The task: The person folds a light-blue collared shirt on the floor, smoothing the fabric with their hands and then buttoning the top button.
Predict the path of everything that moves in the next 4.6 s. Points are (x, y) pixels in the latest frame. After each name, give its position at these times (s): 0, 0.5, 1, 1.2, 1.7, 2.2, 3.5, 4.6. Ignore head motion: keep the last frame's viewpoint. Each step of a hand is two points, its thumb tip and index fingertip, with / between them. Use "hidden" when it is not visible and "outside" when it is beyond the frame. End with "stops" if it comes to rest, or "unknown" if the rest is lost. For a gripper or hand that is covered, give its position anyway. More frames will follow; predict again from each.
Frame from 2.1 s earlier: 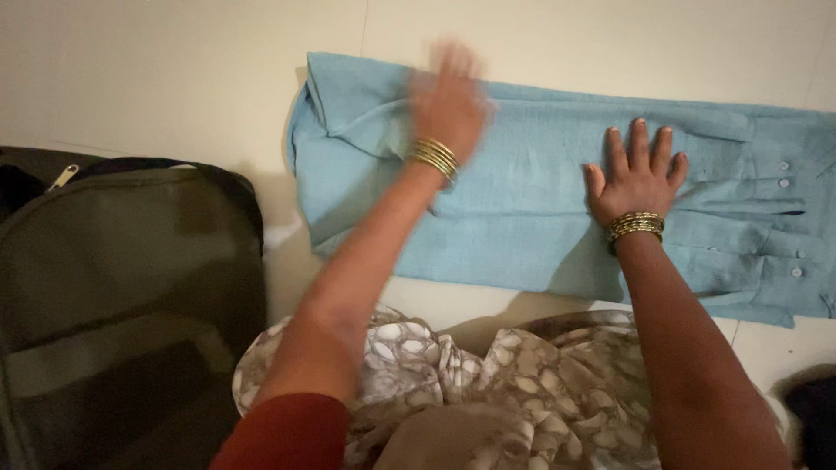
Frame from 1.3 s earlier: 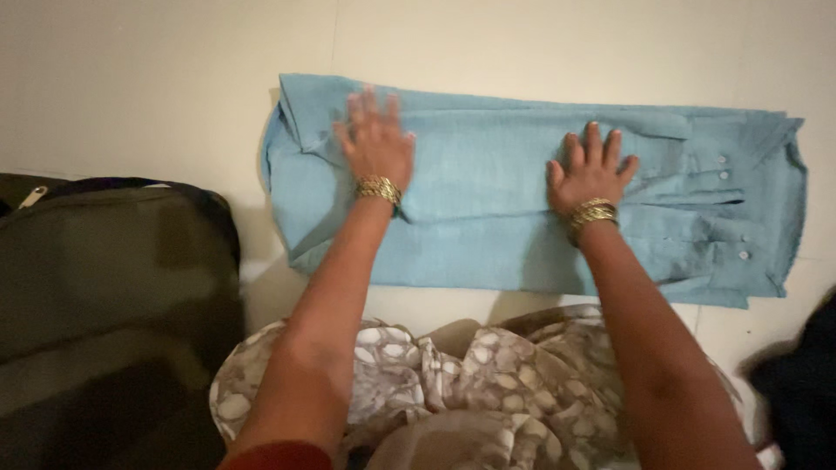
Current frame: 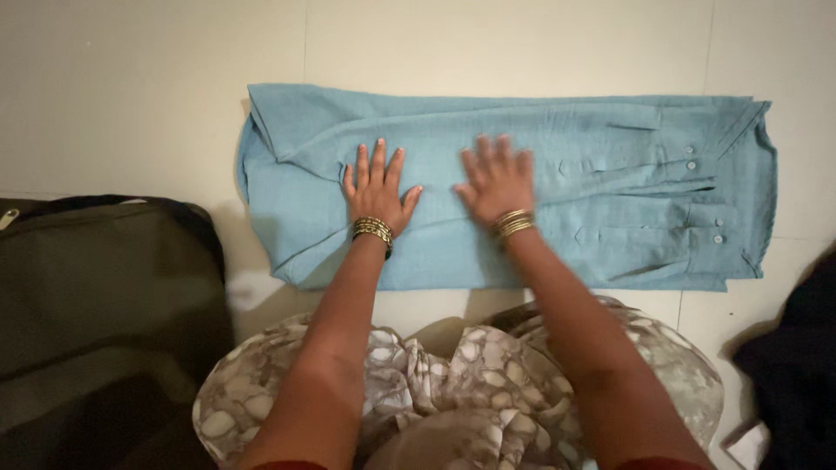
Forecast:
left hand: (417, 187)/(397, 150) (419, 186)/(399, 149) (417, 186)/(397, 149) (416, 186)/(396, 148) (468, 206)/(458, 169) (385, 213)/(346, 192) (300, 224)/(280, 214) (337, 207)/(302, 202)
right hand: (457, 186)/(468, 150) (546, 155)/(579, 127) (539, 120)/(565, 85) (625, 124)/(657, 95) (459, 211)/(461, 178) (513, 214)/(547, 185) (435, 296)/(428, 269) (339, 242)/(339, 239)

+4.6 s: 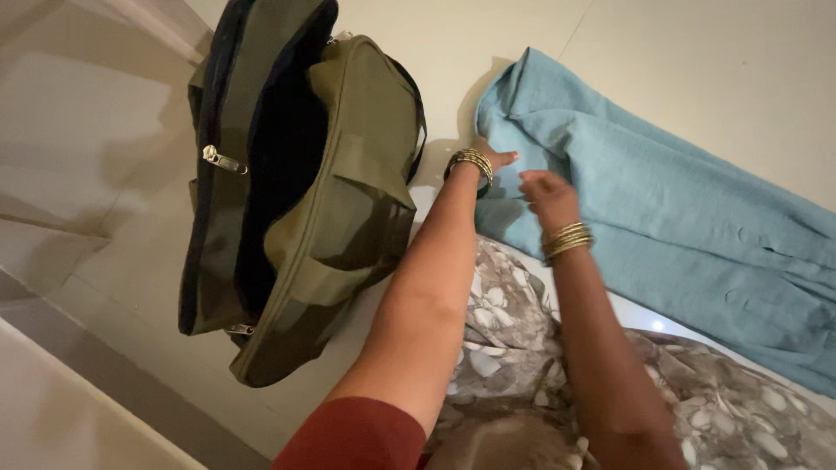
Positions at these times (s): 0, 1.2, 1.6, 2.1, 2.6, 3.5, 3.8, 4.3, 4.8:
light-blue collared shirt: (666, 222) (665, 217) (688, 216) (710, 222) stops
left hand: (516, 156)/(477, 139) (507, 101)/(499, 91) (497, 109)/(500, 106) (569, 167)/(562, 165) (620, 264)/(631, 222) (631, 249)/(637, 207) (630, 247)/(633, 209) (631, 234)/(641, 194) (698, 220)/(695, 208)
right hand: (527, 181)/(523, 180) (533, 189)/(521, 189) (559, 217)/(554, 210) (693, 289)/(714, 273) (766, 340)/(785, 298) (687, 236)/(712, 216) (636, 174)/(659, 147) outside (714, 211)/(745, 187)

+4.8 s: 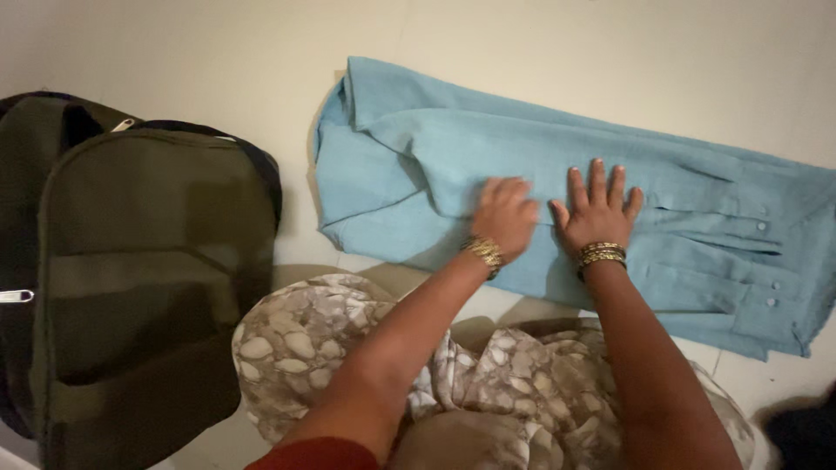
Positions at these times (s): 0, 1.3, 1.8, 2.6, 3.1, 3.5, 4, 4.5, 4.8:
left hand: (539, 217)/(536, 204) (388, 123)/(386, 112) (515, 152)/(519, 129) (442, 96)/(439, 61) (470, 130)/(459, 86) (421, 113)/(412, 79) (515, 207)/(513, 158) (521, 192)/(517, 160) (526, 177)/(511, 140)
right hand: (553, 203)/(575, 169) (557, 206)/(578, 174) (561, 206)/(582, 173) (561, 205)/(581, 172) (557, 205)/(576, 172) (552, 207)/(573, 174) (476, 178)/(490, 146) (645, 171)/(677, 154) (531, 178)/(541, 144)

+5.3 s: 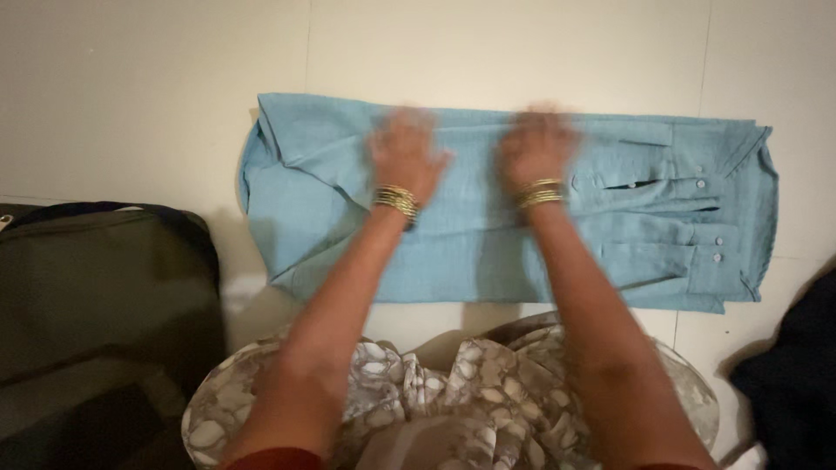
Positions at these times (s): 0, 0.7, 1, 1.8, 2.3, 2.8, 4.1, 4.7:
light-blue collared shirt: (504, 206) (504, 206) (504, 206) (504, 206) (504, 206) (516, 210) (511, 239) (483, 237)
left hand: (446, 156)/(423, 118) (358, 131)/(323, 107) (498, 238)/(492, 197) (483, 281)/(473, 239) (483, 282)/(469, 239) (480, 279)/(466, 235) (440, 309)/(430, 292) (437, 306)/(412, 260)
right hand: (511, 142)/(526, 115) (666, 148)/(713, 129) (494, 225)/(503, 185) (621, 291)/(624, 253) (698, 268)/(723, 242) (742, 296)/(749, 277) (690, 202)/(703, 188) unknown

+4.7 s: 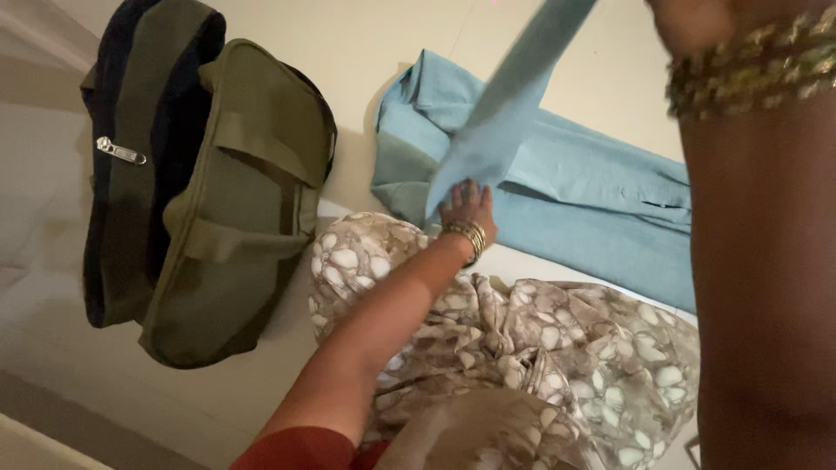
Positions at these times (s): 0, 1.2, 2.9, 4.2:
light-blue collared shirt: (555, 183) (581, 178) (602, 176) (602, 176)
left hand: (498, 226)/(488, 182) (416, 152)/(412, 150) (517, 201)/(532, 166) (523, 237)/(528, 193)

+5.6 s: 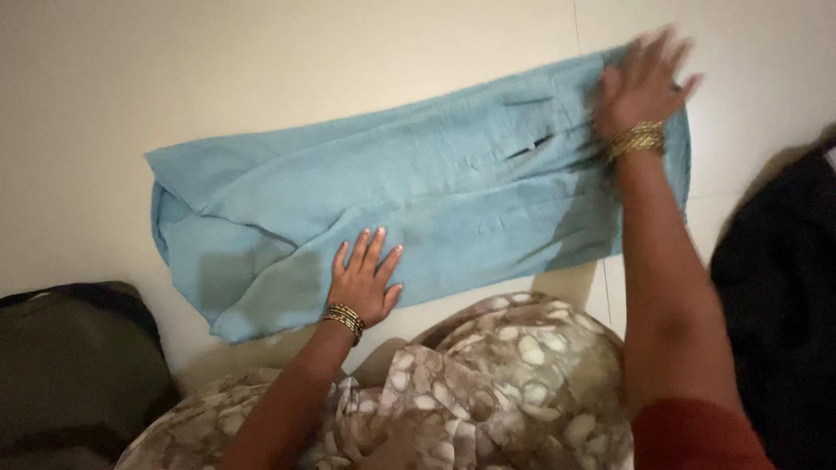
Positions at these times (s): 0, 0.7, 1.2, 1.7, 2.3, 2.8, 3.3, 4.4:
light-blue collared shirt: (425, 198) (425, 198) (425, 198) (425, 198) (429, 200) (423, 198) (415, 199) (406, 202)
left hand: (398, 285)/(398, 246) (395, 282)/(393, 243) (396, 280)/(393, 242) (360, 203)/(336, 173) (216, 190)/(197, 201) (203, 162)/(192, 168) (205, 194)/(202, 186) (187, 165)/(180, 163)
right hand: (609, 70)/(640, 35) (375, 226)/(364, 188) (454, 165)/(464, 126) (388, 250)/(383, 211) stops

